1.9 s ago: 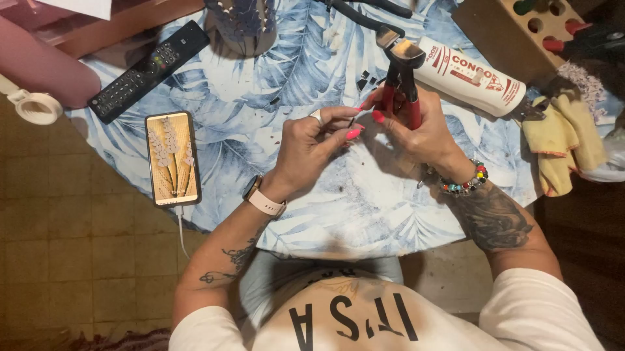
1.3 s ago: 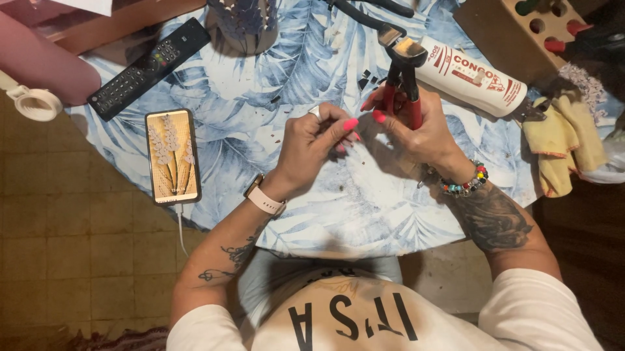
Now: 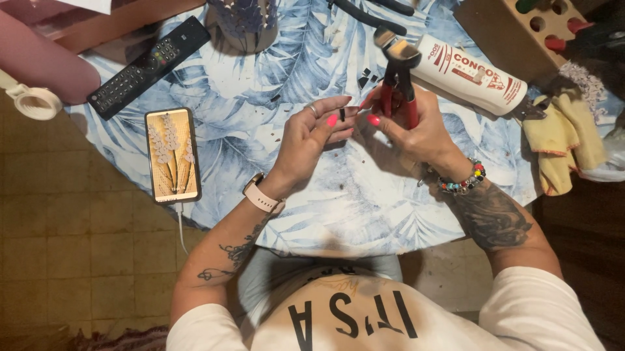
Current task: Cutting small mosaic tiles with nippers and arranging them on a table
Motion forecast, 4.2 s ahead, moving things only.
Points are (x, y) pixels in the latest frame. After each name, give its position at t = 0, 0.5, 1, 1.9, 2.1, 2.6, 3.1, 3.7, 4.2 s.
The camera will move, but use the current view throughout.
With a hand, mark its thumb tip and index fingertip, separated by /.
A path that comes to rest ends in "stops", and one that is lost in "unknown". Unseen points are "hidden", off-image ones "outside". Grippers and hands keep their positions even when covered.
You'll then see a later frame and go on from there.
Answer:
red-handled tile nippers: (398, 76) (388, 86) (410, 73) (422, 65) (409, 67) (398, 73) (389, 79) (384, 118) (383, 131)
small black mosaic tile piece: (342, 114) (349, 116) (363, 113) (370, 118) (367, 122) (361, 130) (357, 126) (345, 125) (347, 138)
left hand: (335, 120)/(347, 99) (337, 110)/(345, 98) (352, 121)/(361, 109) (364, 132)/(374, 109) (368, 137)/(372, 120) (361, 138)/(371, 123) (355, 132)/(360, 121) (347, 130)/(348, 116) (348, 142)/(353, 128)
right hand: (365, 120)/(368, 98) (359, 118)/(364, 108) (366, 112)/(371, 101) (370, 109)/(378, 94) (369, 118)/(375, 100) (366, 130)/(368, 109) (364, 124)/(363, 110) (407, 132)/(388, 114) (410, 141)/(385, 126)

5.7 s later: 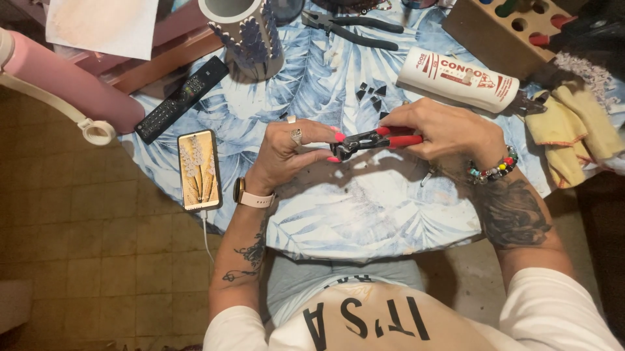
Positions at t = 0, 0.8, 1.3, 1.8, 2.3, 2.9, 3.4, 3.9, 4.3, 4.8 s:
red-handled tile nippers: (374, 140) (374, 141) (372, 142) (374, 142) (376, 132) (380, 140) (378, 123) (369, 132) (364, 134) (366, 151)
small black mosaic tile piece: (333, 148) (333, 150) (332, 150) (329, 146) (336, 129) (340, 137) (333, 141) (325, 146) (328, 148) hidden
left hand: (338, 153)/(340, 141) (336, 154)/(338, 143) (335, 154)/(337, 142) (329, 154)/(331, 133) (318, 134)/(323, 95) (318, 129)/(352, 112) (281, 120)/(337, 104) (253, 125)/(336, 94) (274, 132)/(339, 102) (344, 151)/(337, 164)
right hand: (396, 145)/(387, 142) (394, 147)/(387, 141) (397, 150)/(390, 142) (407, 160)/(402, 150) (401, 155)/(397, 143) (406, 161)/(405, 153) (383, 159)/(387, 143) (323, 158)/(344, 142) (329, 152)/(351, 148) (356, 158)/(362, 144)

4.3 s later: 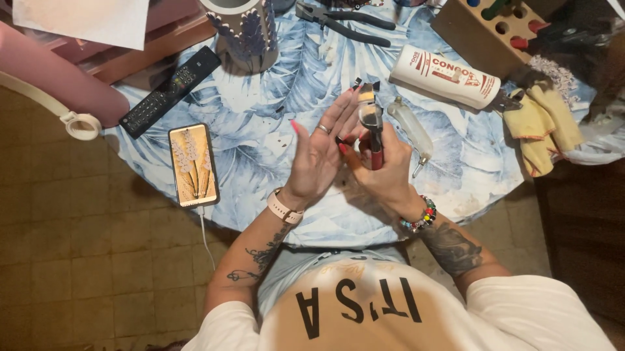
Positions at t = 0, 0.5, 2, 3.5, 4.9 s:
red-handled tile nippers: (373, 127) (371, 142) (387, 146) (385, 148) (389, 141)
left hand: (288, 125)/(347, 95) (351, 143)/(343, 155) (343, 135)/(343, 151) (339, 139)/(340, 154) (333, 137)/(340, 154)
right hand: (339, 144)/(361, 140) (361, 149)/(368, 136) (406, 161)/(391, 145) (406, 164)/(390, 144) (403, 158)/(404, 148)

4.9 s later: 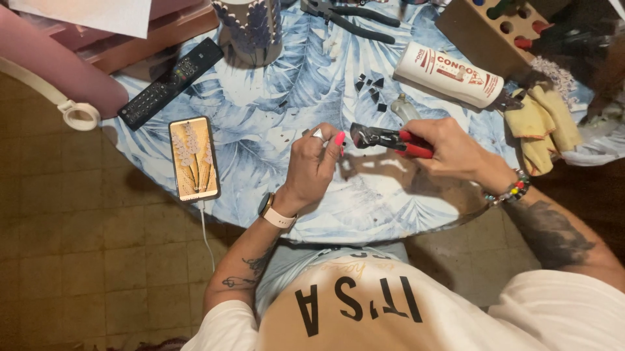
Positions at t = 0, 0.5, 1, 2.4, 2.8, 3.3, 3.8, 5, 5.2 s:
red-handled tile nippers: (391, 139) (411, 133) (400, 144) (379, 89) (370, 110) (371, 116) stops
small black mosaic tile piece: (342, 147) (359, 154) (358, 159) hidden (337, 102) (341, 110) (342, 111) (337, 114) (337, 112)
left hand: (338, 134)/(344, 151) (355, 149)/(360, 163) (344, 156)/(357, 168) (341, 100)/(331, 118) (333, 93)/(328, 115) (338, 100)/(328, 124) (339, 102)/(330, 124) (333, 105)/(327, 127) (330, 102)/(331, 125)
right hand: (404, 157)/(405, 147) (358, 155)/(371, 144) (355, 162)/(368, 156) (391, 114)/(384, 99) (385, 126)/(376, 109) (389, 133)/(375, 111) (390, 134)/(380, 116) stops

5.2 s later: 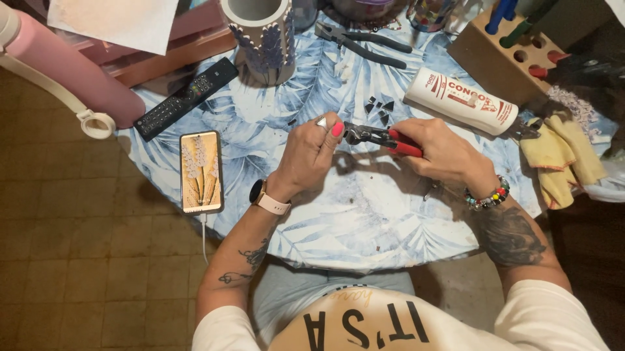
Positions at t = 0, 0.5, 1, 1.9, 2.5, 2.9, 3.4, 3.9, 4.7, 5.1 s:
red-handled tile nippers: (382, 138) (382, 139) (384, 142) (379, 143) (379, 143) (381, 141) (380, 142) (380, 144) (395, 117) (399, 116)
right hand: (401, 158)/(391, 141) (400, 159)/(391, 139) (402, 159)/(395, 141) (399, 162)/(389, 146) (397, 160)/(382, 138) (396, 158)/(385, 135) (397, 160)/(385, 136) (396, 160)/(385, 135) (406, 148)/(397, 128) (401, 141)/(398, 126)

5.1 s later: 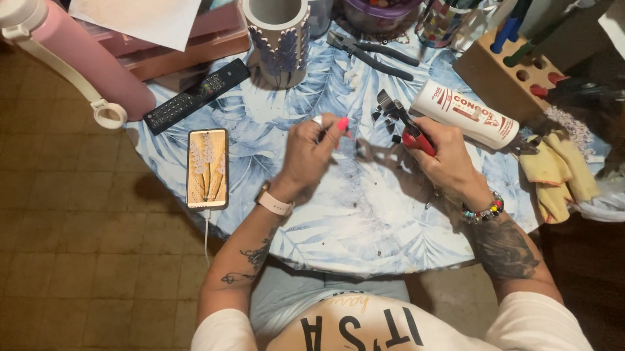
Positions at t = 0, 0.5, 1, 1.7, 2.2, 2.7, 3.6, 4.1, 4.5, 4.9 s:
red-handled tile nippers: (406, 123) (405, 122) (408, 117) (410, 119) (411, 117) (411, 117) (419, 114) (337, 215) (287, 222) (240, 218)
small black mosaic tile piece: (347, 128) hidden hidden (288, 130) hidden hidden hidden hidden hidden hidden
clear-handled glass cutter: hidden hidden hidden hidden hidden hidden hidden (444, 153) (428, 151) (417, 130)
left hand: (349, 125)/(353, 142) (287, 126)/(284, 129) (263, 115)/(268, 117) (267, 127)/(282, 128) (271, 124)/(284, 124) (284, 118)/(294, 116) (304, 107)/(295, 97) (382, 211)/(377, 157) (315, 227)/(322, 196) (280, 225)/(284, 200)
right hand: (407, 147)/(405, 132) (404, 142)/(404, 130) (410, 140)/(403, 127) (413, 140)/(406, 131) (414, 142)/(409, 127) (412, 137)/(407, 128) (422, 140)/(414, 126) (366, 278)/(366, 186) (428, 162)/(442, 152) (418, 117)/(427, 131)

